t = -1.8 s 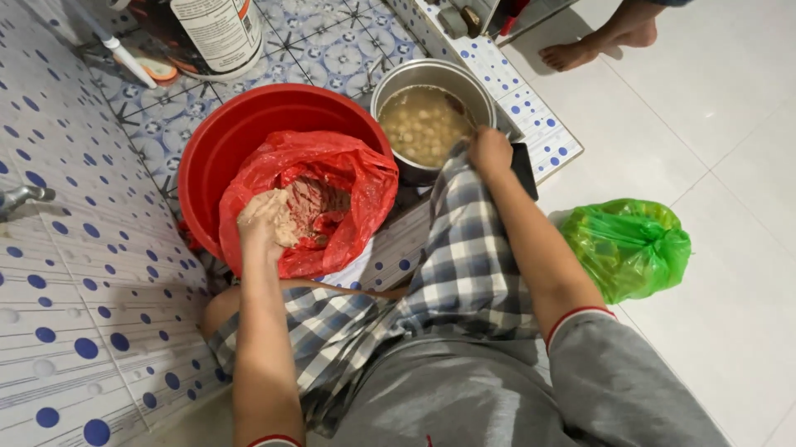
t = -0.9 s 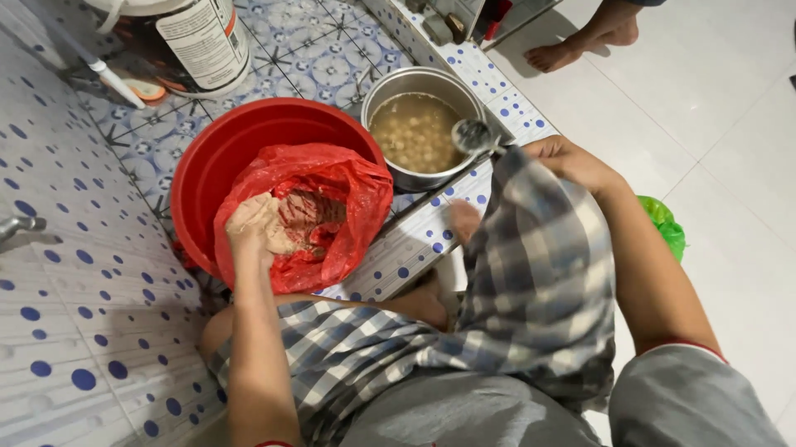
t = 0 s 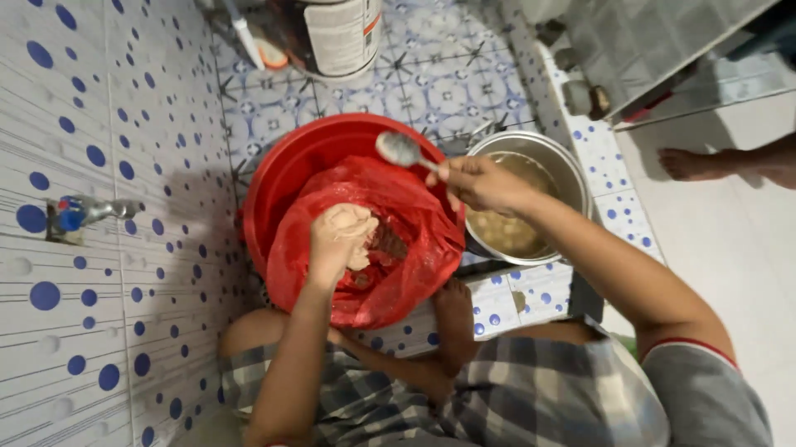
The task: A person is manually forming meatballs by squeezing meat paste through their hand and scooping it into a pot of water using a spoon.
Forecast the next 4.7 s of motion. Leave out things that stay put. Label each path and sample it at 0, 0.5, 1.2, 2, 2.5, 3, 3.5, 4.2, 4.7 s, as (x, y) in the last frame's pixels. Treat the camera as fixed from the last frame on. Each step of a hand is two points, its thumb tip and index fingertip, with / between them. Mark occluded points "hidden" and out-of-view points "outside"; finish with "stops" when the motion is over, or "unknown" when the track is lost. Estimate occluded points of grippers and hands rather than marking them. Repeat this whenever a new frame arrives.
metal spoon: (410, 155) (428, 144) (434, 152) (412, 172) (419, 201) (525, 175) (480, 169) (420, 240) (422, 260)
handful of meat paste: (351, 231) (334, 202) (372, 199) (392, 207) (387, 207) (380, 214) (384, 203) (372, 213) (363, 222)
left hand: (371, 219)/(361, 212) (351, 184)/(340, 189) (383, 174)/(385, 185) (407, 194)/(404, 201) (400, 202)/(398, 207) (390, 205)/(385, 212) (400, 184)/(386, 195) (394, 206)/(390, 202) (376, 224)/(369, 213)
right hand: (445, 174)/(440, 189) (454, 165)/(445, 166) (464, 175)/(455, 176) (446, 193)/(438, 187) (449, 212)/(444, 212) (534, 195)/(532, 189) (502, 198)/(497, 184) (447, 251)/(441, 249) (453, 267)/(444, 268)

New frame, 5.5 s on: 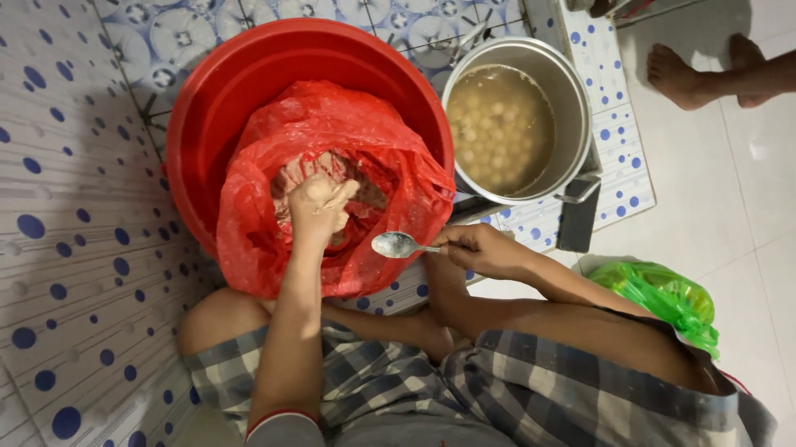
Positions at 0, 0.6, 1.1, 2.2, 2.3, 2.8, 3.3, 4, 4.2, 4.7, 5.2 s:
metal spoon: (408, 246) (406, 247) (407, 245) (407, 245) (408, 244) (409, 230) (385, 188) (390, 213) (445, 167) (504, 159) (503, 159)
handful of meat paste: (325, 197) (324, 196) (323, 194) (324, 195) (325, 194) (327, 195) (357, 216) (349, 213) (342, 209) (336, 205) (335, 206)
raw meatball: hidden hidden hidden hidden hidden hidden (350, 204) (369, 210) (428, 156) hidden hidden
left hand: (345, 194)/(335, 194) (349, 184)/(338, 178) (337, 180)/(336, 183) (355, 190)/(341, 175) (353, 190)/(343, 186) (349, 181)/(341, 172) (379, 199)/(369, 214) (378, 211)/(366, 203) (361, 202)/(353, 207) (353, 198)/(347, 206) (353, 202)/(344, 210)
right hand: (447, 252)/(436, 256) (447, 252)/(432, 255) (448, 250)/(435, 255) (447, 249)/(435, 254) (449, 249)/(436, 253) (448, 242)/(437, 243) (426, 212)/(415, 201) (424, 221)/(415, 222) (469, 189)/(461, 182) (520, 176)/(514, 172) (521, 173)/(516, 170)

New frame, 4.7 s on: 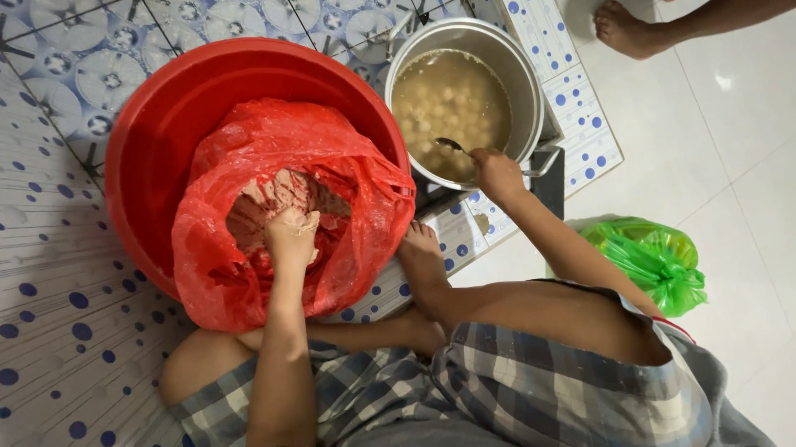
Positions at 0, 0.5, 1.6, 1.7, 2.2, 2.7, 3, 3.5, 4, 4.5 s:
metal spoon: (456, 147) (456, 147) (352, 249) (352, 246) (367, 266) stops
handful of meat paste: (296, 226) (294, 228) (310, 234) (312, 233) (268, 227) (272, 229) (290, 226) (285, 226) (283, 226) (279, 220)
left hand: (312, 216)/(307, 225) (312, 220)/(304, 230) (275, 213)/(299, 218) (318, 220)/(323, 215) (290, 209)/(272, 209) (277, 211)/(291, 215) (316, 215)/(302, 209) (302, 211)/(300, 202) (309, 210)/(295, 215) (300, 210)/(291, 200)
right hand: (475, 161)/(470, 157) (476, 158)/(471, 155) (385, 247)/(377, 245) (384, 245)/(375, 245) (398, 263)/(391, 263) (397, 268)/(394, 270) (399, 267)/(394, 269) stops

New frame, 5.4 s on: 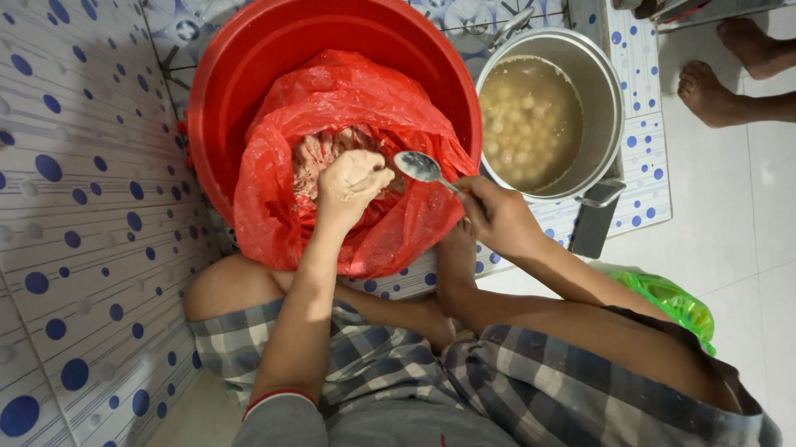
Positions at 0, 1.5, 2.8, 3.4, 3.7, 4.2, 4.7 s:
metal spoon: (432, 174) (416, 162) (550, 122) (426, 180) (410, 216) (440, 159) (414, 175)
handful of meat paste: (361, 176) (379, 194) (356, 191) (362, 182) (380, 187) (345, 186) (360, 188)
left hand: (385, 177)/(377, 160) (398, 181)/(389, 193) (371, 194)/(366, 197) (384, 175)/(368, 177) (403, 187)/(401, 177) (354, 172)/(348, 166) (386, 188)/(371, 182)
right hand: (463, 200)/(453, 186) (451, 189)/(439, 174) (556, 147)/(553, 142) (462, 199)/(455, 188) (437, 220)/(426, 217) (482, 184)/(474, 176) (462, 193)/(449, 184)

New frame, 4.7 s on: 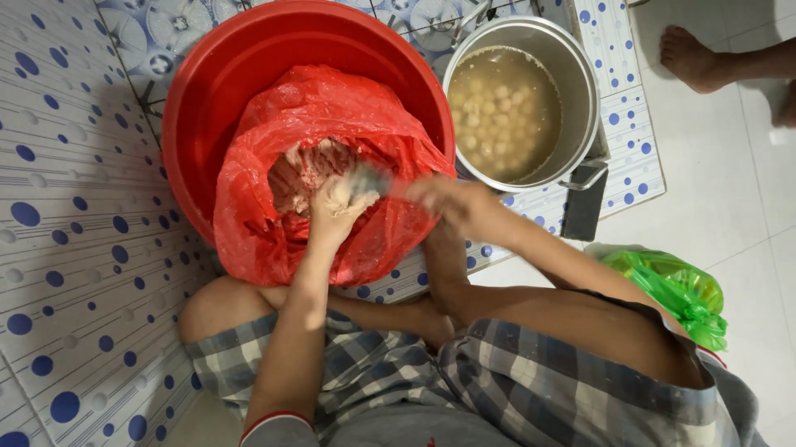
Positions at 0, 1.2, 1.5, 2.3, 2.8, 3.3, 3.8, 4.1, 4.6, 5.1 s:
metal spoon: (383, 184) (428, 163) (428, 162) (428, 166) (417, 165) (367, 183) (376, 197) (415, 176) (522, 133) (415, 192)
handful of meat paste: (342, 199) (323, 188) (320, 188) (324, 193) (335, 192) (352, 206) (350, 210) (352, 199) stops
raw meatball: hidden hidden (317, 185) (321, 191) (334, 194) (346, 197) (358, 199) (398, 169) hidden hidden
left hand: (368, 196)/(352, 192) (347, 184)/(337, 174) (341, 181)/(333, 190) (348, 182)/(336, 194) (363, 191)/(349, 171) (377, 198)/(366, 199) (369, 196)/(367, 203) (370, 195)/(362, 198) (365, 196)/(357, 201) (365, 190)/(354, 194)
right hand: (433, 197)/(419, 189) (461, 191)/(449, 180) (461, 192)/(449, 181) (459, 194)/(449, 183) (450, 193)/(438, 179) (410, 206)/(396, 194) (410, 212)/(400, 212) (448, 194)/(440, 189) (531, 162)/(527, 151) (451, 210)/(442, 202)

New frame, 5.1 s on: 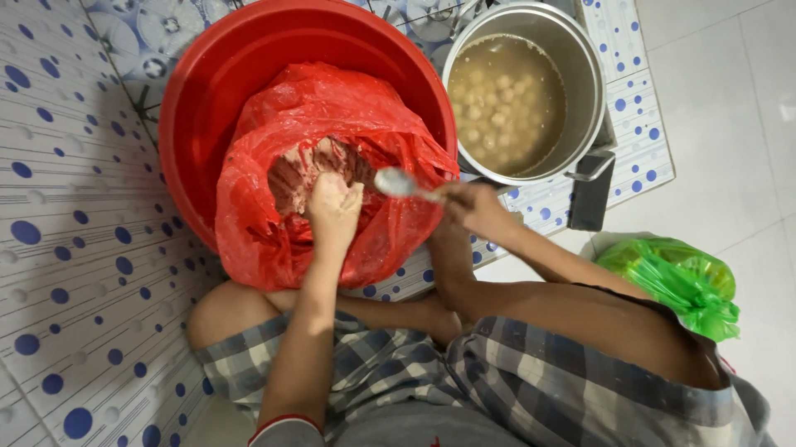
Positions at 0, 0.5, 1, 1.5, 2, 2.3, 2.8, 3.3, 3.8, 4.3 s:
metal spoon: (408, 187) (393, 213) (394, 208) (404, 190) (406, 189) (407, 188) (407, 186) (406, 177) (369, 176) (368, 192)
handful of meat paste: (338, 199) (359, 196) (255, 178) (337, 198) (338, 199) (335, 196) (336, 194) (330, 196) (348, 202) (350, 204)
left hand: (357, 188)/(346, 192) (380, 191)/(382, 194) (248, 148)/(245, 147) (371, 194)/(345, 200) (359, 191)/(350, 181) (367, 191)/(348, 196) (359, 196)/(352, 183) (341, 182)/(350, 189) (374, 192)/(363, 190) (371, 192)/(367, 196)
right hand: (446, 204)/(436, 197) (422, 215)/(413, 214) (430, 217)/(419, 217) (441, 204)/(429, 200) (442, 204)/(430, 199) (443, 202)/(431, 199) (442, 202)/(430, 198) (441, 197)/(430, 193) (420, 198)/(404, 186) (407, 209)/(394, 201)

